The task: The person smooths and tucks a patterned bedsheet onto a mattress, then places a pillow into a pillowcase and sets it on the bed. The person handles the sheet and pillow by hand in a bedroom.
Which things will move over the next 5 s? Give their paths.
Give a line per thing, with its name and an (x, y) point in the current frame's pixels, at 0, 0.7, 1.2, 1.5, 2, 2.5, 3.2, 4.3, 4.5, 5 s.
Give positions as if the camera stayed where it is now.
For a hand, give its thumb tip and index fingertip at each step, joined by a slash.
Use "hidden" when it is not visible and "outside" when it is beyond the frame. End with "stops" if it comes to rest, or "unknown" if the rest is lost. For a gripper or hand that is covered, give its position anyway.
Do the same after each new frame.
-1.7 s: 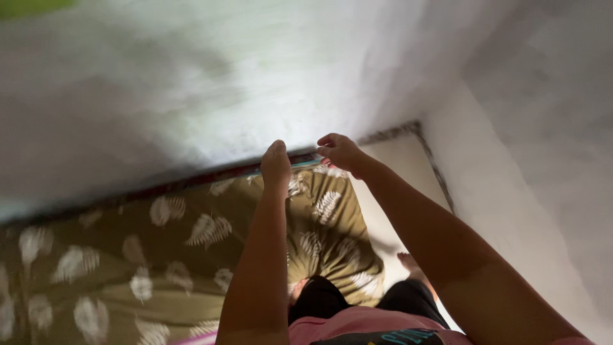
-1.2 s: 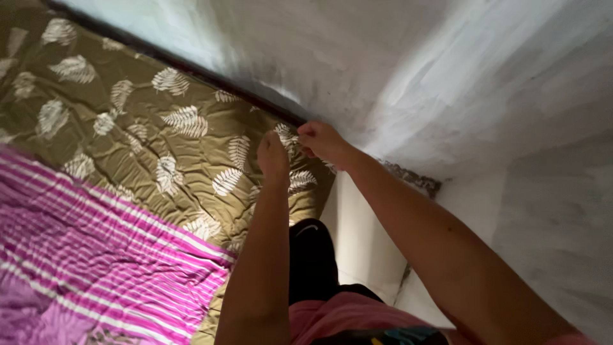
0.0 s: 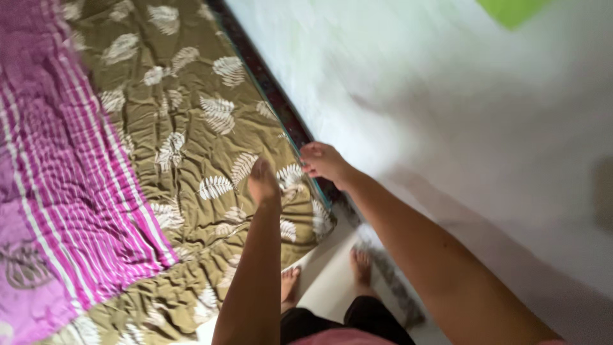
olive and pink patterned bedsheet: (110, 163) (110, 163) (110, 163) (192, 190) (196, 190) (183, 180) (177, 163) (173, 137) (172, 137) (174, 164)
left hand: (264, 161)/(264, 158) (285, 157)/(276, 154) (283, 149)/(275, 147) (297, 162)/(276, 158) (311, 170)/(308, 164) (267, 156)/(268, 152) (242, 123)/(230, 113) (246, 115)/(233, 103) (244, 116)/(232, 104) (250, 138)/(239, 122)
right hand: (302, 155)/(301, 153) (298, 142)/(295, 142) (285, 136)/(284, 134) (282, 138)/(286, 131) (304, 146)/(309, 139) (293, 132)/(298, 130) (261, 136)/(261, 128) (237, 77)/(241, 66) (239, 99)/(239, 89) (241, 121)/(237, 108)

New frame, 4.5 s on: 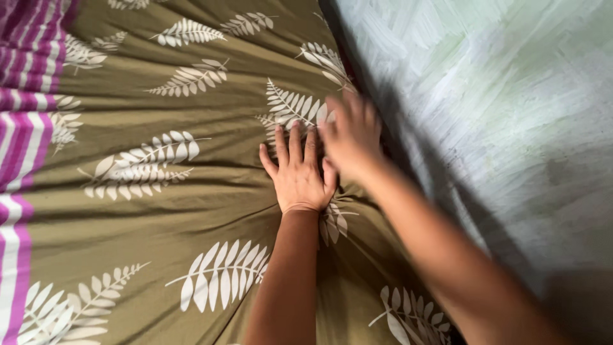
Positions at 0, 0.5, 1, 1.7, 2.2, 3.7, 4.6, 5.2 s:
olive and pink patterned bedsheet: (182, 168) (165, 226) (169, 279) (178, 326) (186, 332) (163, 287) (145, 284) (124, 326)
left hand: (327, 159)/(310, 128) (327, 208)/(313, 170) (390, 295)/(366, 234) outside outside outside outside outside
right hand: (324, 124)/(329, 108) (322, 166)/(320, 140) (370, 212)/(406, 192) (384, 310)/(402, 284) (381, 344)/(387, 320) outside outside outside

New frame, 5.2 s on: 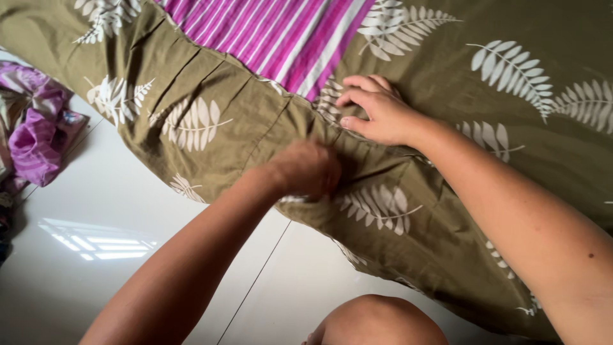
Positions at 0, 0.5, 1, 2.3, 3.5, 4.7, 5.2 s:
olive and pink patterned bedsheet: (335, 86) (337, 100) (364, 82) outside outside (278, 27) outside
left hand: (332, 211)/(341, 192) (356, 265)/(356, 261) (393, 100)/(383, 64) unknown
right hand: (344, 124)/(342, 106) (376, 144)/(376, 140) (391, 171)/(397, 171) unknown

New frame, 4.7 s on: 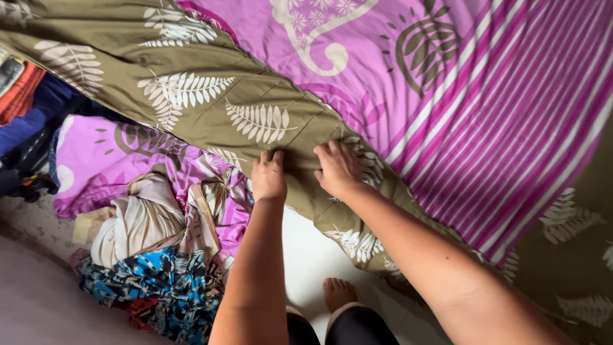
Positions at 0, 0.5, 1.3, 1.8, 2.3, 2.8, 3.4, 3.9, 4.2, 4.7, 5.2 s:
olive and pink patterned bedsheet: (412, 105) outside stops
left hand: (275, 172)/(280, 157) (239, 190)/(218, 165) outside outside outside outside outside outside outside outside outside
right hand: (320, 172)/(319, 153) (290, 191)/(284, 177) outside outside outside outside outside outside outside outside outside

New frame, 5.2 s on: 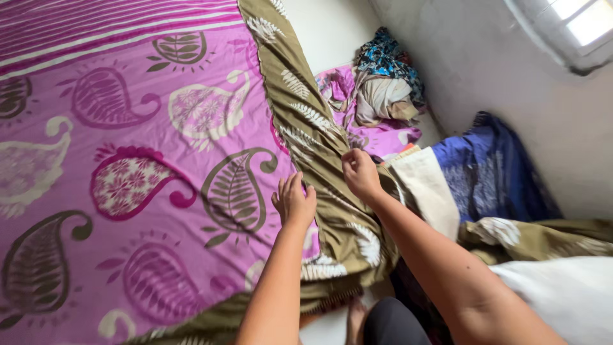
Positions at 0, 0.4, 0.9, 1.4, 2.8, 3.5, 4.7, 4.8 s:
olive and pink patterned bedsheet: (163, 144) (163, 144) (219, 161) (212, 135) (223, 97) (207, 116) (233, 164) (236, 168)
left hand: (311, 188)/(300, 174) (312, 181)/(303, 165) (325, 176)/(324, 177) (302, 156)/(298, 142) (299, 124)/(297, 105) (293, 119)/(290, 106) (274, 174)/(267, 157) (293, 188)/(289, 169)
right hand: (344, 162)/(345, 158) (332, 148)/(333, 145) (367, 143)/(369, 142) (330, 128)/(332, 123) (326, 75)/(338, 68) (292, 122)/(293, 108) (335, 168)/(346, 152) (326, 178)/(333, 160)

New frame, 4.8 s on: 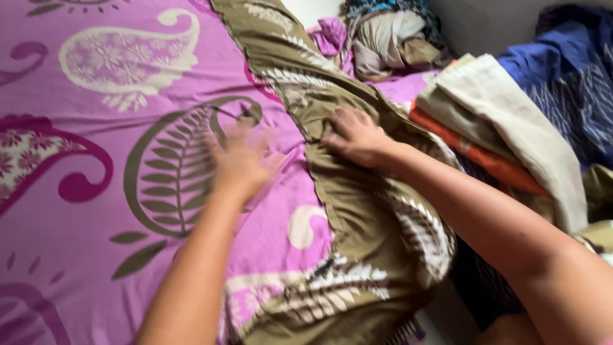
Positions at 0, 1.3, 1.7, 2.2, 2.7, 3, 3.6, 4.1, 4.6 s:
olive and pink patterned bedsheet: (182, 144) (84, 265) (20, 319) outside outside outside outside (5, 327) outside
left hand: (279, 158)/(269, 129) outside outside outside outside outside outside outside outside
right hand: (332, 137)/(339, 109) outside/(68, 322) outside outside outside outside outside outside outside

